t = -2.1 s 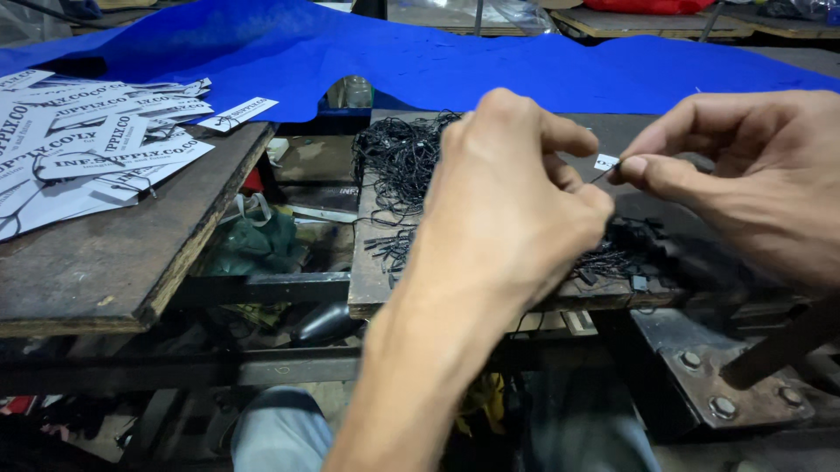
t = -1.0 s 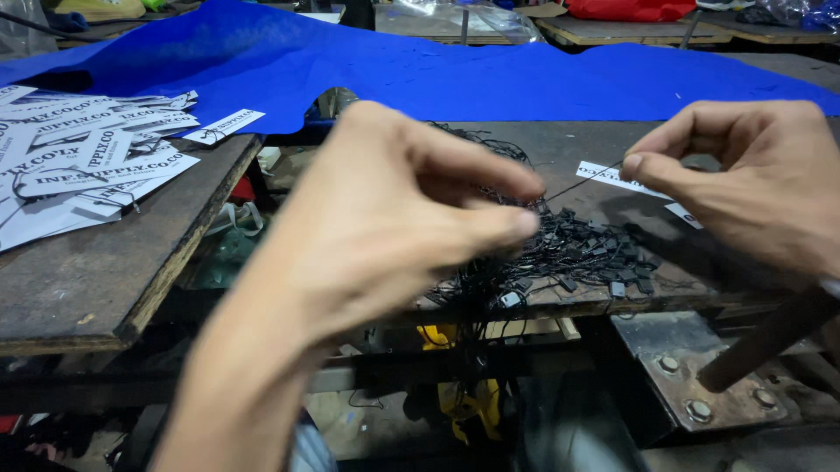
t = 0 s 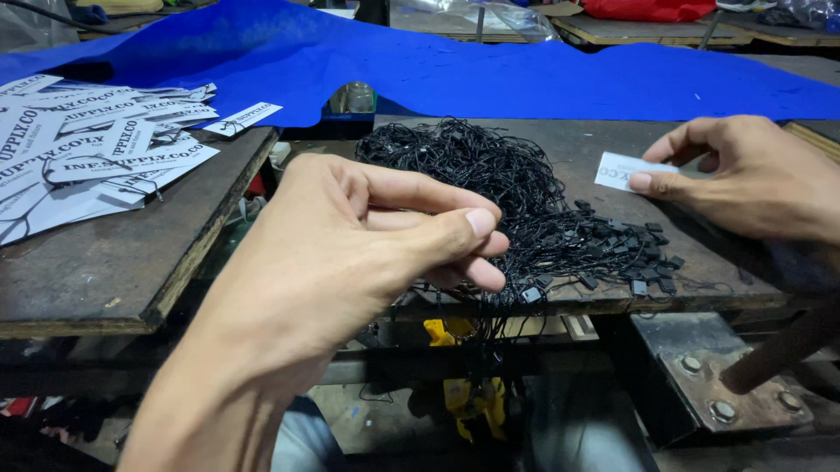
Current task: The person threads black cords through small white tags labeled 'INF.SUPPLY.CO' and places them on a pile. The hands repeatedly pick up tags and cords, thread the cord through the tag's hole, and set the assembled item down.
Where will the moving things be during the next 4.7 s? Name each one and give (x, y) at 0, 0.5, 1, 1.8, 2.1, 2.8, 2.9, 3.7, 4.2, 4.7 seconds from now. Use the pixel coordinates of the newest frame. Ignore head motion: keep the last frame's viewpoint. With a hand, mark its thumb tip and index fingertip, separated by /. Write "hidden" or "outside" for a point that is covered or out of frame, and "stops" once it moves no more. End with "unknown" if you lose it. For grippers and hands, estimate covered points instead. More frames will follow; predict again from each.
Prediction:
white INF.SUPPLY.CO tag: (637, 174) (620, 147) (604, 160) (602, 150) (585, 161) (585, 166) (585, 165) (571, 166) (571, 161) (570, 159)
thin black cord: (481, 223) (484, 217) (488, 210) (498, 170) (521, 187) (539, 169) (536, 166) (514, 165) (500, 165) (498, 171)
left hand: (500, 223)/(504, 227) (501, 210)/(515, 192) (482, 194)/(508, 183) (525, 178)/(519, 176) (522, 186)/(518, 190) (546, 208)/(547, 186) (533, 203)/(544, 179) (509, 171)/(528, 166) (465, 146)/(453, 101) (475, 139)/(466, 109)
right hand: (631, 181)/(648, 183) (601, 137)/(595, 128) (623, 140)/(640, 95) (635, 138)/(637, 113) (618, 148)/(614, 130) (607, 159)/(600, 143) (606, 158)/(601, 141) (598, 196)/(596, 144) (605, 185)/(600, 139) (602, 183)/(596, 140)

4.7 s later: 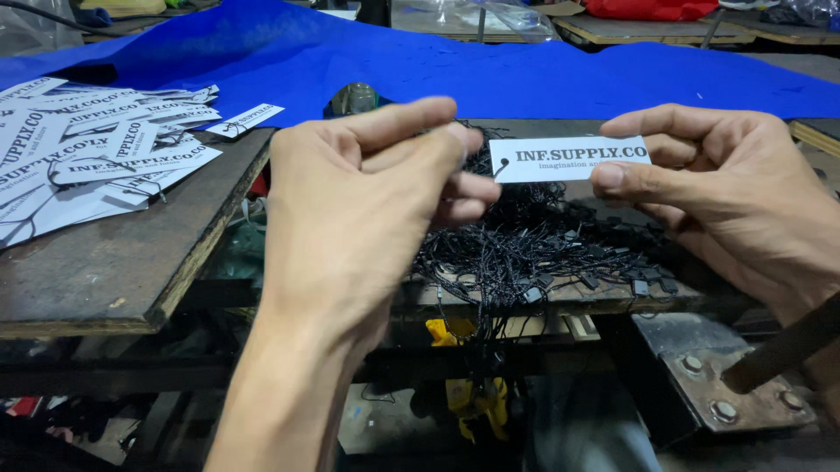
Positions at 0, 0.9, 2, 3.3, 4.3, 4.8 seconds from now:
white INF.SUPPLY.CO tag: (570, 159) (548, 152) (536, 144) (541, 172) (528, 141) (525, 198)
thin black cord: (497, 170) (474, 161) (474, 155) hidden (479, 147) (467, 204)
left hand: (474, 138)/(465, 109) (481, 173)/(479, 197) (462, 196)/(469, 190) (422, 163)/(460, 170) (489, 205)/(486, 199) (477, 194)/(464, 186)
right hand: (601, 182)/(596, 140) (567, 186)/(582, 139) (573, 171)/(566, 139) (542, 210)/(563, 165) (553, 175)/(552, 147) (548, 223)/(538, 184)

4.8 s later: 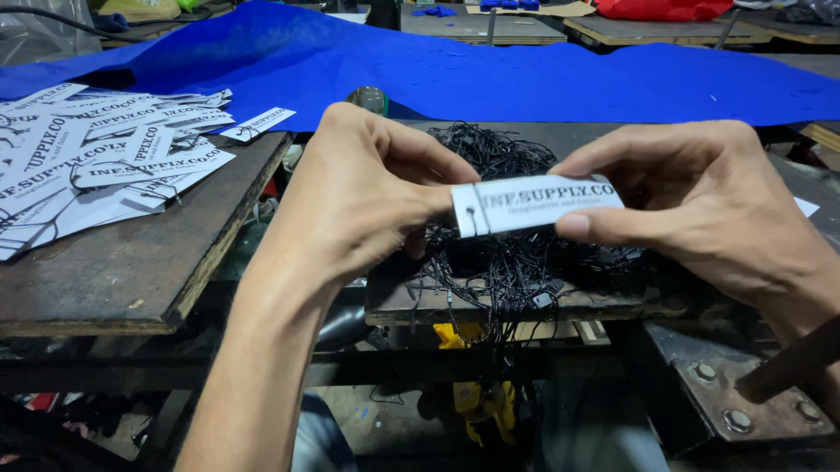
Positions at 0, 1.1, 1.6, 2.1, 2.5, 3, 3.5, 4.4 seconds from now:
white INF.SUPPLY.CO tag: (537, 203) (552, 180) (550, 151) (534, 196) (482, 178) (152, 165) (145, 169) (119, 181)
thin black cord: (479, 210) (493, 171) (504, 154) (480, 214) (420, 202) hidden hidden (67, 186)
left hand: (490, 200)/(476, 192) (479, 182)/(496, 190) (525, 184)/(493, 166) (501, 168)/(459, 128) (429, 169)/(413, 123) (93, 165)/(116, 133) (146, 180)/(178, 166) (438, 172)/(487, 147)
right hand: (560, 228)/(549, 189) (552, 214)/(566, 158) (553, 179)/(570, 139) (549, 220)/(546, 173) (569, 183)/(578, 120) (642, 118)/(641, 115) (634, 128)/(642, 126) (591, 215)/(578, 208)

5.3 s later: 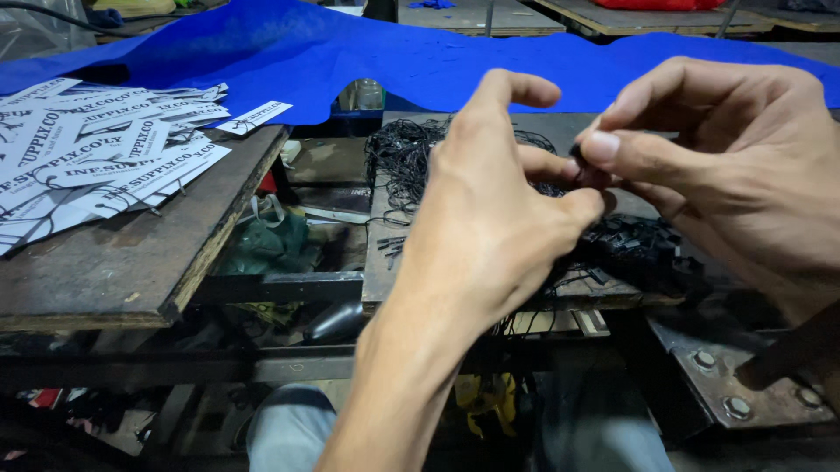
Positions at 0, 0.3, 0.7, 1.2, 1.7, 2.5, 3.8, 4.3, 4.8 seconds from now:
white INF.SUPPLY.CO tag: (737, 221) (737, 221) (737, 221) hidden hidden hidden (665, 198) (664, 196) (663, 188)
thin black cord: (580, 170) (599, 147) (581, 156) (567, 145) (567, 169) hidden (469, 114) (484, 126) (495, 128)
left hand: (596, 195)/(552, 99) (560, 206)/(524, 109) (479, 199)/(481, 147) (560, 137)/(578, 214) (562, 130)/(562, 133) (414, 85)/(409, 90) (479, 123)/(484, 129) (489, 136)/(498, 145) (496, 136)/(505, 143)
right hand: (597, 143)/(608, 129) (651, 91)/(661, 81) (641, 115)/(656, 110) (580, 142)/(598, 126) (575, 182)/(598, 142) (604, 218)/(598, 192) (651, 192)/(670, 186) (643, 196)/(654, 203) (619, 186)/(609, 179)

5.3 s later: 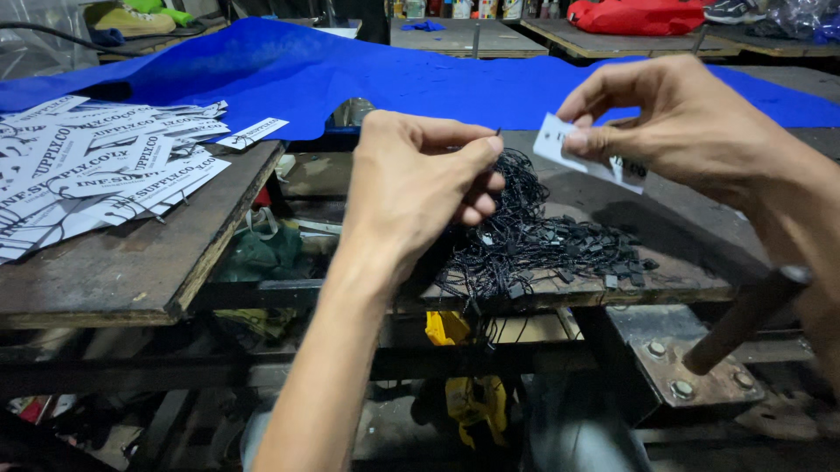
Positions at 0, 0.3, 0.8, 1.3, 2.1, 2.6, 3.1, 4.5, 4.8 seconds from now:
white INF.SUPPLY.CO tag: (591, 153) (574, 155) (559, 140) (554, 153) (552, 157) (532, 145) (534, 144) (540, 133) (539, 134)
thin black cord: (497, 134) (497, 139) (509, 146) (511, 141) (492, 161) (480, 173) (469, 107) (483, 136) (486, 137)
left hand: (501, 143)/(502, 140) (499, 144)/(506, 147) (513, 151)/(517, 151) (512, 149)/(526, 142) (509, 152)/(524, 169) (475, 135)/(497, 138) (450, 72)/(460, 65) (492, 156)/(493, 170) (500, 167)/(496, 178)
right hand: (564, 147)/(562, 139) (551, 140)/(551, 142) (546, 162)/(539, 109) (539, 176)/(524, 126) (530, 191)/(524, 132) (528, 186)/(537, 136) (533, 175)/(536, 128) (537, 165)/(547, 122) (535, 165)/(541, 124)

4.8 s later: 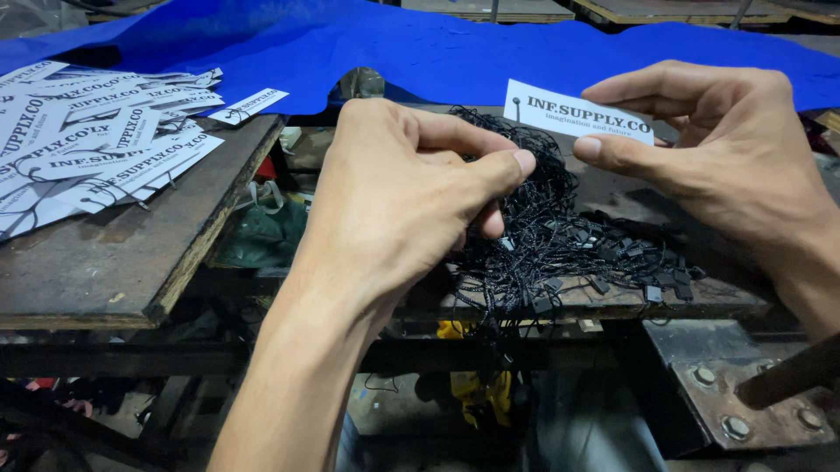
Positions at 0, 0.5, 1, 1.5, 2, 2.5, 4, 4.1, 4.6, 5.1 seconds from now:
white INF.SUPPLY.CO tag: (579, 115) (586, 97) (579, 117) (554, 173) (545, 171) (541, 118) (535, 117) (538, 109) (536, 98) (532, 141)
thin black cord: (518, 122) (530, 119) (526, 123) (484, 189) (471, 181) (486, 114) (494, 103) (496, 94) (498, 112) (486, 154)
left hand: (535, 160)/(528, 173) (545, 183)/(545, 192) (503, 158)/(509, 159) (482, 149)/(482, 153) (459, 163)/(490, 165) (498, 164)/(489, 180) (523, 130)/(508, 142) (525, 113)/(493, 124) (503, 77)/(462, 88) (493, 131)/(449, 70)
right hand: (572, 154)/(581, 103) (585, 127)/(592, 91) (598, 159)/(590, 108) (566, 207)/(556, 151) (545, 205)/(546, 151) (535, 146)/(552, 101) (527, 148)/(542, 107) (527, 143)/(545, 100) (536, 139)/(544, 88) (539, 181)/(526, 123)

